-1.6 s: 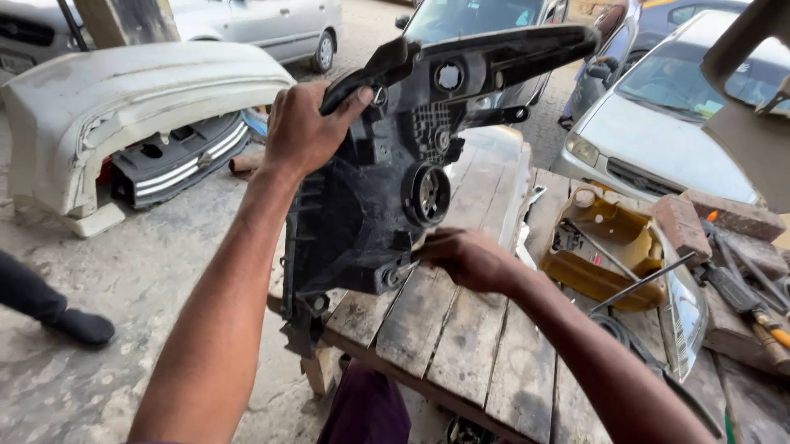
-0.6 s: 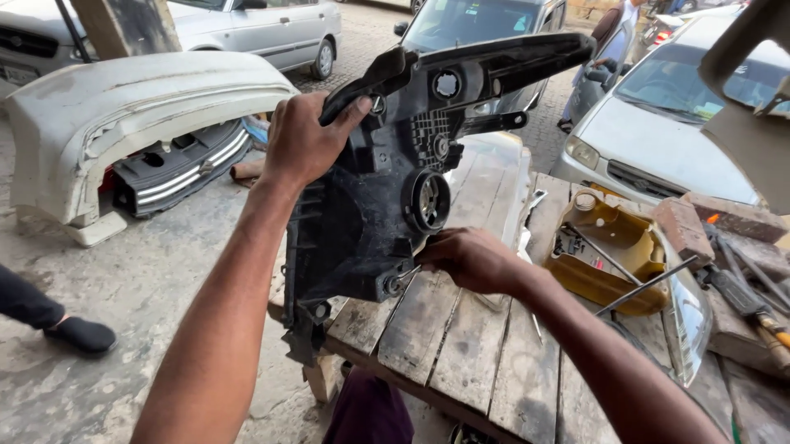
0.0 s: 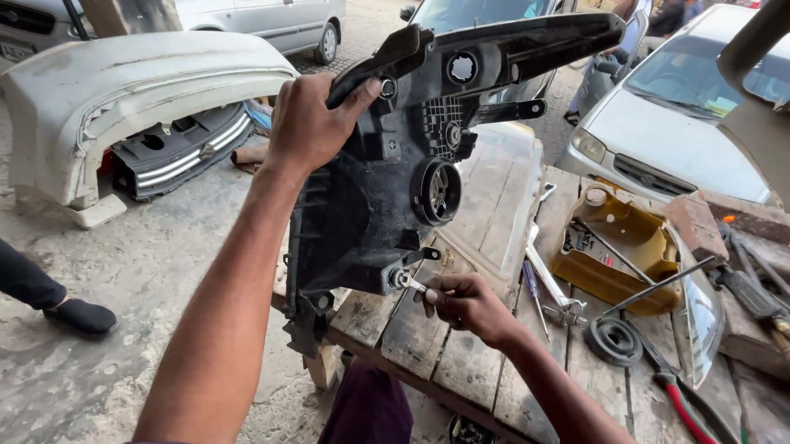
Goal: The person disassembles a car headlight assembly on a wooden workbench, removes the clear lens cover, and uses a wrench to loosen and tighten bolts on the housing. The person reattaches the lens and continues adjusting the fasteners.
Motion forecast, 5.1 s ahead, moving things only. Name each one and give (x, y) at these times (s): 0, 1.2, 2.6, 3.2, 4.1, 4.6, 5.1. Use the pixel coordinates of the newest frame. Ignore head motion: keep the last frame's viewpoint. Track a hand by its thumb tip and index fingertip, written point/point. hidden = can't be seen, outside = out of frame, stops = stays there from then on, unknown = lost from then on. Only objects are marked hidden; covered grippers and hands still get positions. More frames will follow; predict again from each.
small steel wrench: (427, 291) (426, 280) (428, 288) (428, 287) (426, 280) (427, 268) (427, 285)
left hand: (379, 89)/(341, 117) (373, 77)/(337, 118) (378, 83)/(341, 123) (371, 80)/(337, 121) (369, 80)/(336, 122) (372, 79)/(338, 121) (365, 76)/(332, 122)
right hand: (425, 295)/(428, 313) (426, 283)/(422, 293) (426, 287)/(422, 296) (431, 290)/(422, 297) (429, 284)/(420, 289) (433, 268)/(421, 272) (428, 287)/(423, 295)

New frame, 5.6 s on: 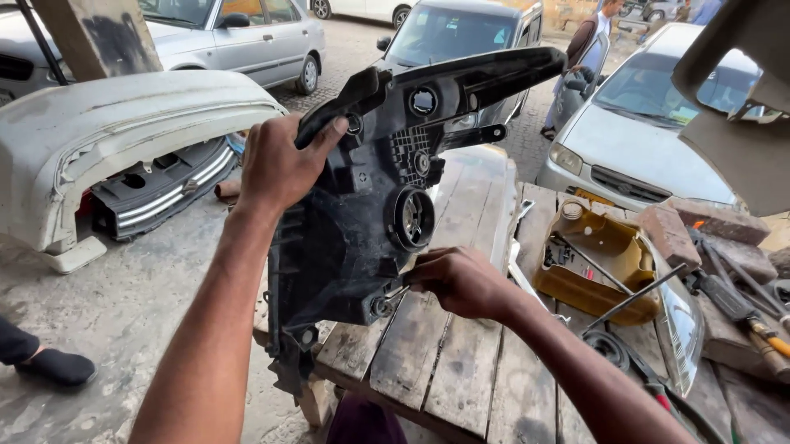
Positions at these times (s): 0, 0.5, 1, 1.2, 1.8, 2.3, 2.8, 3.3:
small steel wrench: (407, 287) (410, 311) (411, 284) (425, 304) (408, 282) (406, 319) (408, 320) (411, 286)
left hand: (341, 111)/(305, 155) (342, 119)/(311, 152) (345, 121)/(311, 152) (344, 122)/(312, 153) (346, 119)/(306, 157) (347, 123)/(315, 155) (350, 127)/(314, 156) (358, 124)/(317, 160)
right hand: (418, 285)/(413, 294) (413, 316)/(410, 330) (427, 278)/(412, 286) (430, 309)/(423, 319) (428, 286)/(422, 294) (407, 324)/(408, 341) (407, 326)/(410, 344) (427, 288)/(415, 293)

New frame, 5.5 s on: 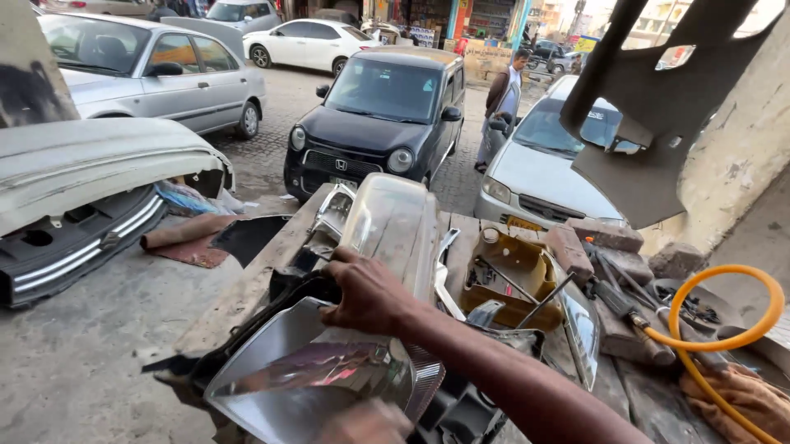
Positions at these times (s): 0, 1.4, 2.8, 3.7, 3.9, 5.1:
black headlight housing: (339, 370) (327, 275) (391, 250) (349, 226) (340, 213) (380, 266)
small steel wrench: hidden (384, 217) hidden hidden hidden (472, 304)
left hand: (328, 414)/(316, 388) (262, 222)/(263, 224) (341, 184)/(333, 197) (363, 191)/(305, 195) (377, 225)/(337, 224) (381, 288)/(370, 294)
right hand: (319, 313)/(322, 281) (358, 260)/(372, 230) (467, 240)/(475, 227) (482, 282)/(462, 297) (435, 271)/(409, 280) (482, 326)/(462, 297)

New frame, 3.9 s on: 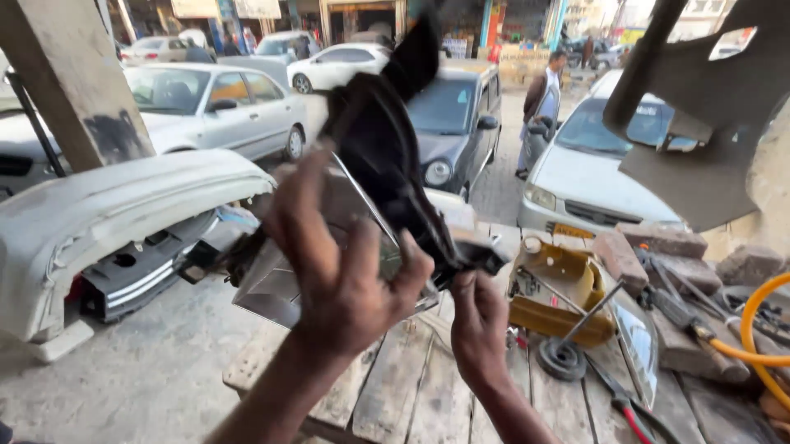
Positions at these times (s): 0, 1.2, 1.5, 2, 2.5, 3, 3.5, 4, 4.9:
black headlight housing: (377, 222) (414, 267) (412, 266) (419, 272) (427, 266) (438, 273) (426, 316) (368, 354) (357, 352)
small steel wrench: hidden (502, 301) (560, 206) (568, 181) (578, 182) (583, 187) (566, 253) (491, 403) (478, 327)
left hand: (406, 228)/(373, 229) (415, 287)/(406, 293) (419, 286)/(406, 303) (424, 291)/(409, 309) (433, 273)/(407, 262) (439, 289)/(413, 256) (443, 333)/(411, 264) (413, 438)/(396, 362) (402, 342)/(395, 323)
right hand: (468, 273)/(444, 283) (511, 320)/(493, 296) (484, 257)/(502, 242) (493, 274)/(518, 151) (510, 255)/(525, 181) (523, 266)/(533, 193) (490, 399)/(512, 265) outside/(442, 397) (484, 354)/(452, 345)

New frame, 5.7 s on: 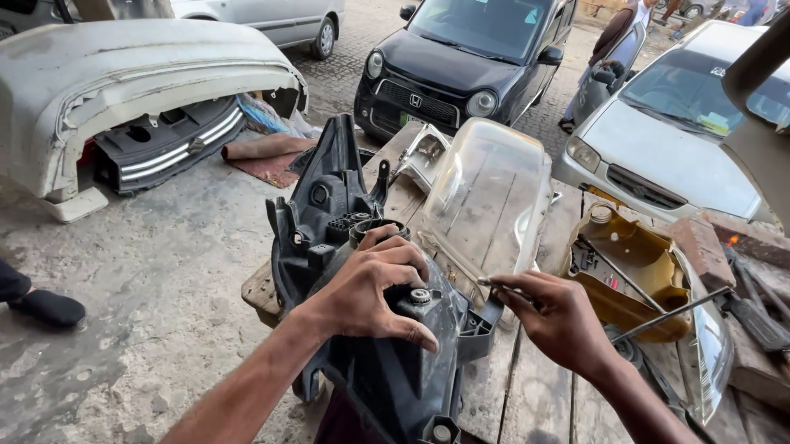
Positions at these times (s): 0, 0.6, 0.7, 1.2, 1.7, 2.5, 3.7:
small steel wrench: (506, 287) (452, 286) (451, 288) (440, 296) (447, 285) (454, 294) (454, 287)
left hand: (433, 348)/(418, 299) (436, 338)/(422, 294) (434, 339)/(421, 293) (437, 335)/(425, 292) (437, 334)/(424, 296) (440, 336)/(429, 296) (437, 330)/(430, 290)
right hand: (497, 296)/(486, 278) (479, 297)/(440, 281) (482, 301)/(439, 283) (477, 314)/(437, 297) (477, 287)/(432, 287) (484, 305)/(446, 294) (472, 290)/(447, 286)

